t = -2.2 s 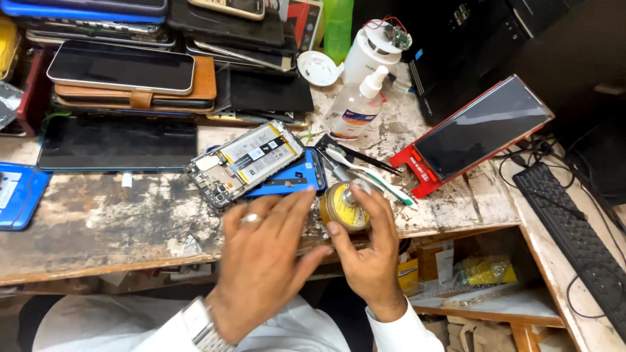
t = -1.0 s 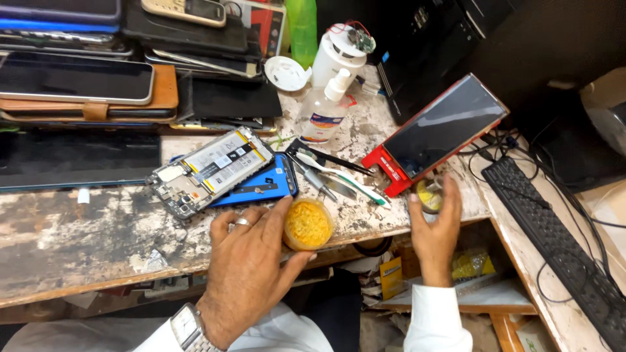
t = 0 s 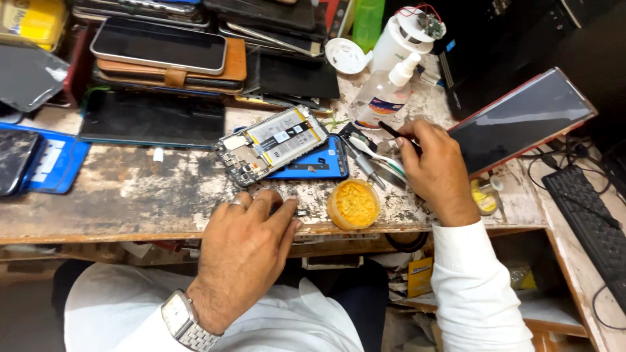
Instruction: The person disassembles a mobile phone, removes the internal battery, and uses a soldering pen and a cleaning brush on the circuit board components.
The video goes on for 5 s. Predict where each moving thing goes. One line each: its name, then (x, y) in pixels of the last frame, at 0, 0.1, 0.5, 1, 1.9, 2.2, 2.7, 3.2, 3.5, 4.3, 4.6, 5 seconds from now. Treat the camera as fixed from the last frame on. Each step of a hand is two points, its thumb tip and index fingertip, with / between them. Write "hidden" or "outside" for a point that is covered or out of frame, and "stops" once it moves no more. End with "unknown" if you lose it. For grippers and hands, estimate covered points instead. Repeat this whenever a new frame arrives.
black tweezers: (411, 142) (417, 141) (434, 190) (402, 213) (409, 220) (380, 246) (374, 252) (384, 249) (392, 228) (384, 247) (373, 246) (373, 244)
left hand: (294, 227)/(290, 204) (292, 225)/(286, 212) (286, 227)/(278, 214) (291, 228)/(288, 220) (303, 223)/(303, 216) stops
right hand: (401, 140)/(406, 134) (409, 133)/(415, 126) (447, 186)/(445, 176) (380, 213)/(390, 202) (408, 225)/(411, 215) (366, 249)/(377, 239) (352, 249)/(362, 240) (365, 242)/(375, 235) (375, 220)/(383, 215) (372, 251)/(383, 240) (358, 249)/(369, 240) (359, 249)/(370, 241)

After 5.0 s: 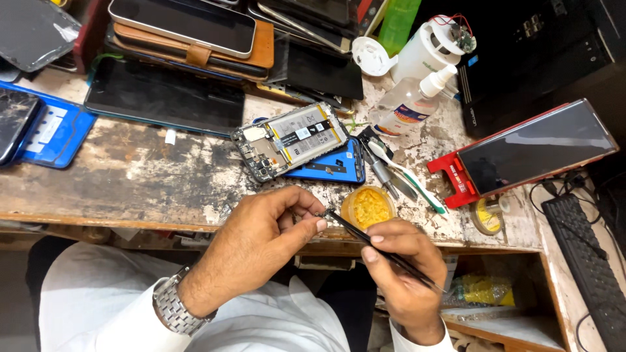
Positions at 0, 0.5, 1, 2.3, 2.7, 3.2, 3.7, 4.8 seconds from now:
black tweezers: (383, 250) (376, 263) (379, 268) (433, 238) (369, 280) (357, 274) (407, 263) (414, 275)
small phone circuit board: (322, 214) (317, 220) (318, 222) (305, 229) (308, 227) (309, 227) (312, 233) (312, 233)
left hand: (320, 224)/(316, 216) (311, 223)/(316, 216) (310, 225)/(314, 217) (297, 238)/(301, 223) (305, 234)/(306, 220) (306, 236)/(305, 222) (291, 237)/(307, 225) (307, 241)/(307, 227)
right hand: (368, 253)/(382, 247) (355, 260)/(367, 253) (355, 263)/(368, 256) (428, 238)/(434, 232) (358, 279)/(369, 273) (342, 266)/(354, 260) (389, 259)/(399, 254) (393, 270)/(404, 263)

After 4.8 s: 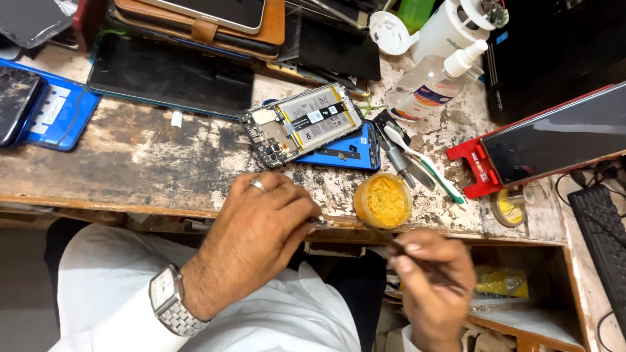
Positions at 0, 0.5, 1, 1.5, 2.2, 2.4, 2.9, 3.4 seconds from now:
small jar of yellow flux paste: (382, 201) (382, 201) (382, 201) (382, 201) (382, 201) (382, 201) (387, 195) (410, 181)
black tweezers: (425, 266) (365, 261) (363, 260) (368, 262) (379, 264) (459, 237) (439, 211) (428, 201)
left hand: (311, 229)/(311, 215) (309, 230)/(308, 207) (309, 229)/(307, 204) (309, 228)/(307, 203) (309, 227)/(311, 201) (308, 227)/(308, 204) (312, 228)/(319, 205) (314, 230)/(319, 207)
right hand: (402, 260)/(415, 254) (348, 258)/(357, 252) (346, 257)/(354, 251) (348, 256)/(357, 251) (363, 258)/(371, 254) (431, 240)/(447, 230) (419, 211)/(420, 184) (418, 210)/(428, 189)

